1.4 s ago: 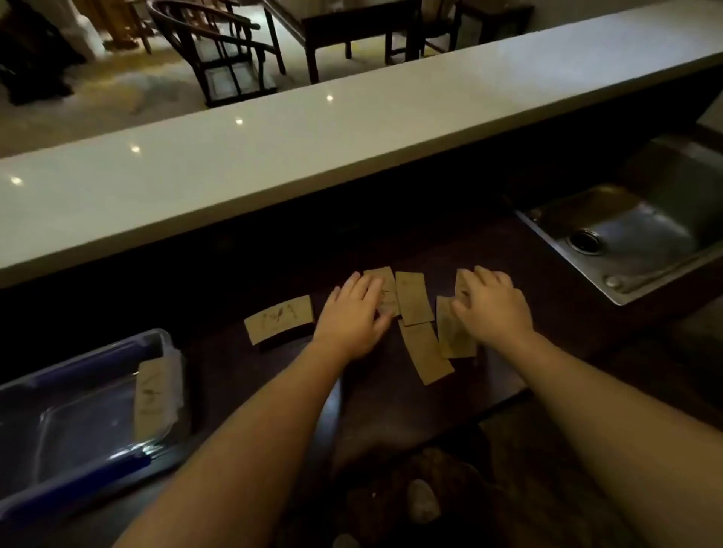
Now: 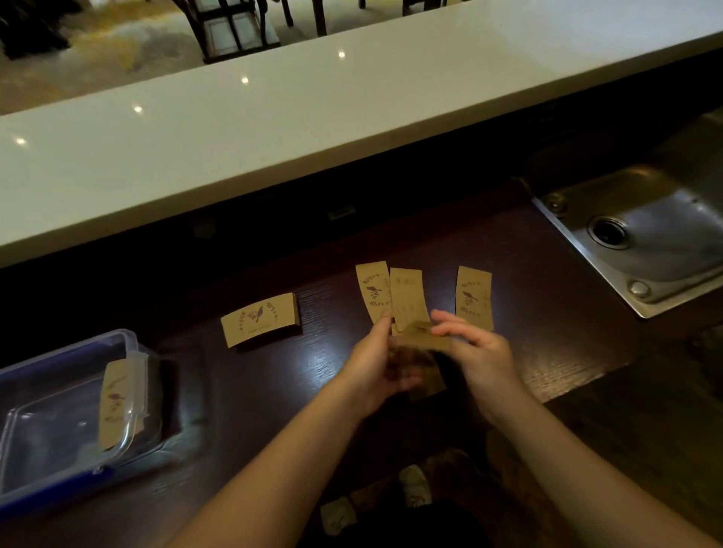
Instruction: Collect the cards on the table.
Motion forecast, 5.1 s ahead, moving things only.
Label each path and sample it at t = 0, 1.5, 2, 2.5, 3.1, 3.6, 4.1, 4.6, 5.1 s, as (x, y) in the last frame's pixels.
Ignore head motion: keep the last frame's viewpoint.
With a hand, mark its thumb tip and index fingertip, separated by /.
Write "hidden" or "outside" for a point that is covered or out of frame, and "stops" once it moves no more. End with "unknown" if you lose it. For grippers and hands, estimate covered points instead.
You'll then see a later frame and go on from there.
brown printed card: (374, 290) (374, 290) (374, 290) (374, 290) (374, 290) (374, 290) (374, 290) (374, 285) (339, 313)
brown printed card: (408, 297) (408, 297) (407, 290) (423, 288) (391, 361) (371, 354) hidden hidden hidden
brown printed card: (426, 376) (358, 374) (331, 364) (324, 366) hidden hidden hidden hidden hidden
brown printed card: (420, 339) (383, 351) (354, 355) (345, 350) (360, 361) hidden hidden hidden hidden
brown printed card: (474, 298) (474, 298) (474, 298) (474, 298) (474, 298) (474, 295) (357, 334) (289, 362) (255, 380)
left hand: (392, 313)/(422, 337) (379, 345)/(390, 339) (352, 360)/(359, 342) (342, 353)/(351, 334) (379, 368)/(387, 332) (359, 356)/(367, 330) (332, 333)/(348, 328) (303, 359)/(300, 335) (277, 359)/(278, 342)
right hand: (431, 342)/(426, 330) (401, 357)/(384, 358) (385, 312)/(421, 299) (445, 283)/(436, 263) (390, 331)/(377, 298) (462, 310)/(495, 312) (365, 337)/(370, 333) (365, 298)/(394, 295) (350, 324)/(344, 321)

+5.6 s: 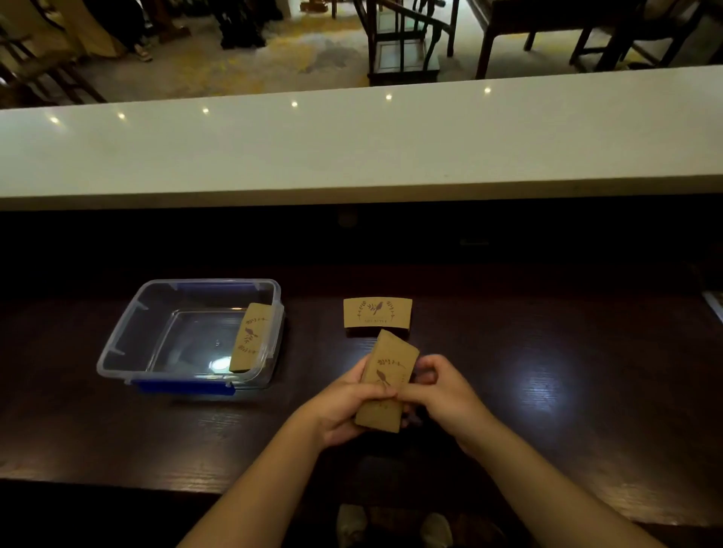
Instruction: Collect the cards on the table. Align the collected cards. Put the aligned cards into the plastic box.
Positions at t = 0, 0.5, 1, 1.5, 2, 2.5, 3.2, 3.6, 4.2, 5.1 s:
stack of brown printed cards: (377, 313) (377, 313) (377, 312) (379, 323) (424, 355) (437, 375) (433, 372) (437, 365) (342, 348) (213, 333)
brown printed card: (386, 381) (381, 335) hidden hidden hidden hidden hidden hidden hidden hidden
left hand: (399, 397)/(401, 356) (365, 339)/(358, 331) (359, 306)/(351, 306) (369, 326)/(359, 310) (403, 377)/(398, 328) (415, 395)/(414, 353) (416, 393)/(403, 345) (427, 390)/(418, 365) (341, 353)/(340, 340) (211, 334)/(214, 334)
right hand: (393, 389)/(406, 370) (403, 339)/(405, 325) (389, 313)/(405, 311) (386, 335)/(395, 318) (437, 380)/(445, 321) (448, 402)/(464, 343) (450, 398)/(459, 341) (457, 374)/(485, 316) (348, 339)/(347, 319) (270, 331)/(273, 319)

